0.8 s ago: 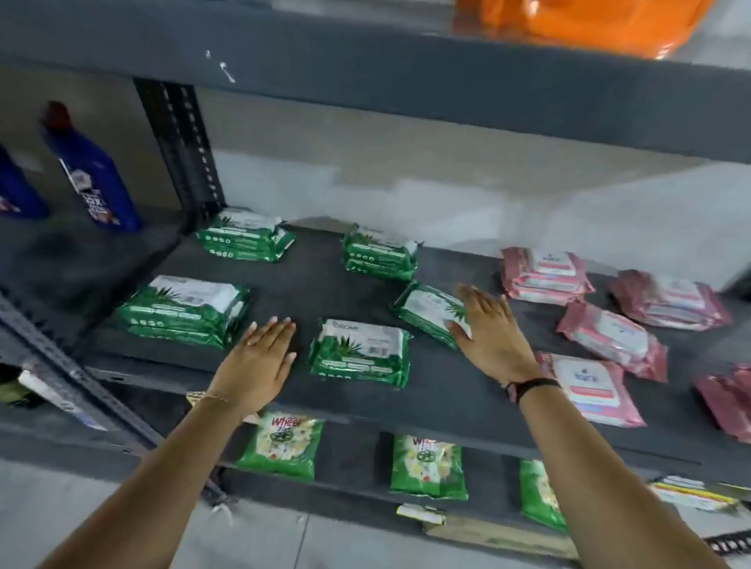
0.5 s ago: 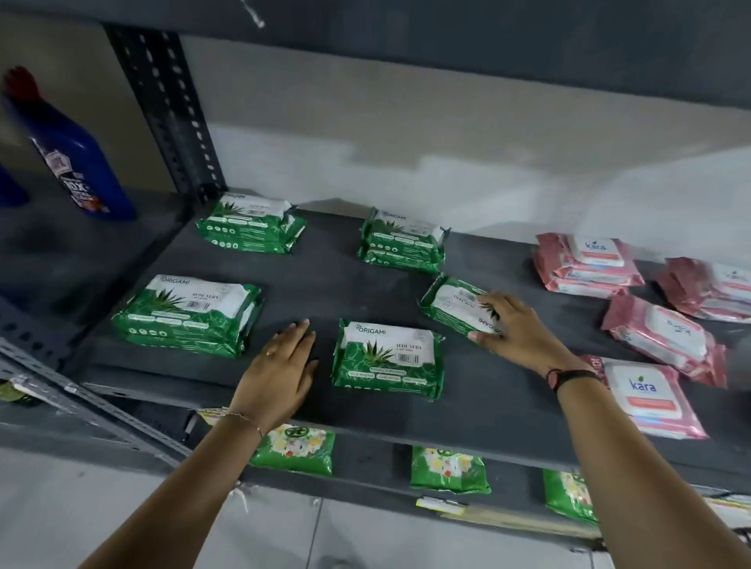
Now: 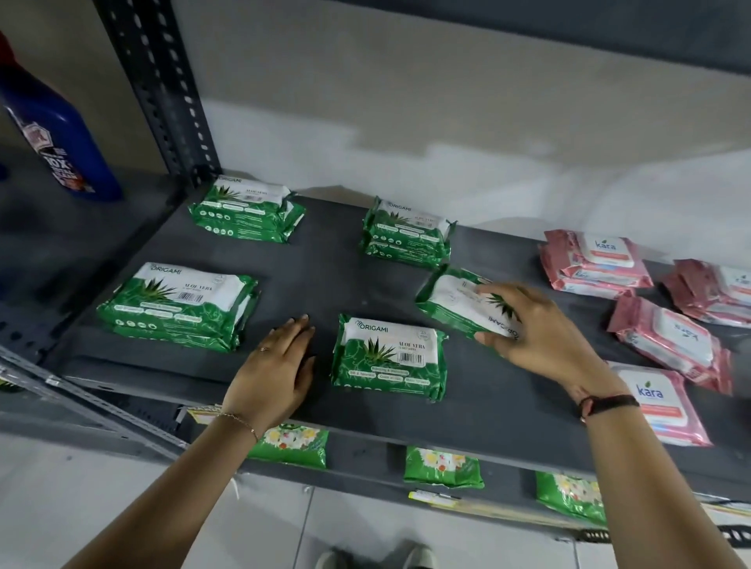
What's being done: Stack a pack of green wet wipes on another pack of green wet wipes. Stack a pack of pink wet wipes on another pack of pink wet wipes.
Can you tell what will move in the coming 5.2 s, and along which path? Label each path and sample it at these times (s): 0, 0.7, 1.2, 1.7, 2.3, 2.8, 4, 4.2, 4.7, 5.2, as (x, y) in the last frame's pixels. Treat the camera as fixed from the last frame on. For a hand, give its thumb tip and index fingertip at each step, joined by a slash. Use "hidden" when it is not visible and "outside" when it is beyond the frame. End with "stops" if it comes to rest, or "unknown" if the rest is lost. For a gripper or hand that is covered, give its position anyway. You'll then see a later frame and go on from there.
green wet wipes pack: (472, 306) (378, 350) (385, 349) (395, 348) (387, 346) (383, 347) (398, 347) stops
pink wet wipes pack: (672, 340) (672, 340) (672, 340) (672, 340) (672, 340) (672, 340) (668, 338) (666, 336) (663, 390) (670, 395)
left hand: (313, 357)/(307, 337) (311, 360)/(306, 334) (313, 359)/(307, 338) (313, 359)/(307, 339) (314, 358)/(307, 337) (315, 358)/(308, 337) (550, 389)/(517, 369) (555, 387)/(519, 364) (547, 390)/(518, 367) (557, 391)/(522, 370)
right hand: (475, 337)/(474, 285) (384, 370)/(374, 316) (376, 355)/(360, 314) (432, 331)/(357, 312) (383, 375)/(381, 300) (383, 377)/(371, 299) (669, 364)/(673, 311) (671, 364)/(669, 313) (676, 430)/(658, 360) (666, 407)/(668, 355)

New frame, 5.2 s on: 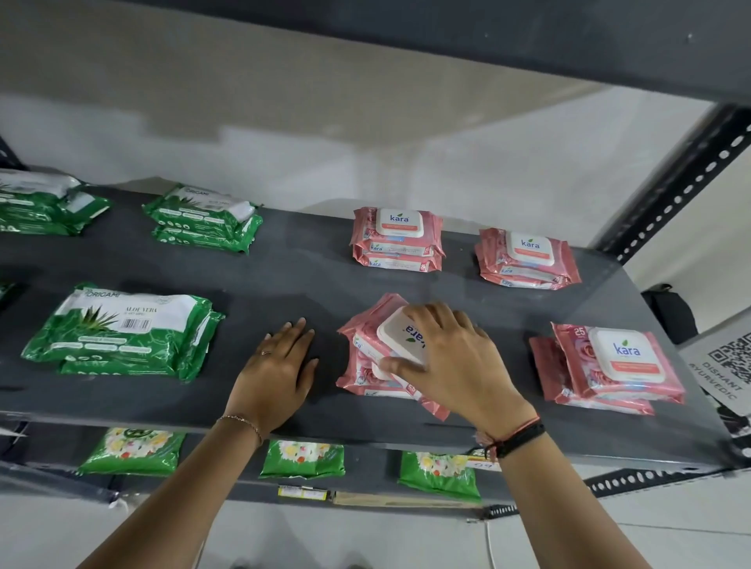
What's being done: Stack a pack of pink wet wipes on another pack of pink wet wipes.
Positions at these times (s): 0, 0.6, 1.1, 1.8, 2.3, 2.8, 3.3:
left hand: (314, 359)/(304, 344) (313, 359)/(304, 345) (313, 359)/(304, 346) (309, 364)/(306, 340) (307, 354)/(303, 324) (158, 294)/(148, 262) (163, 296)/(159, 275)
right hand: (382, 360)/(406, 312) (396, 355)/(386, 301) (393, 375)/(399, 296) (406, 383)/(394, 303) (399, 335)/(409, 278) (364, 302)/(383, 271) (370, 308)/(381, 281)

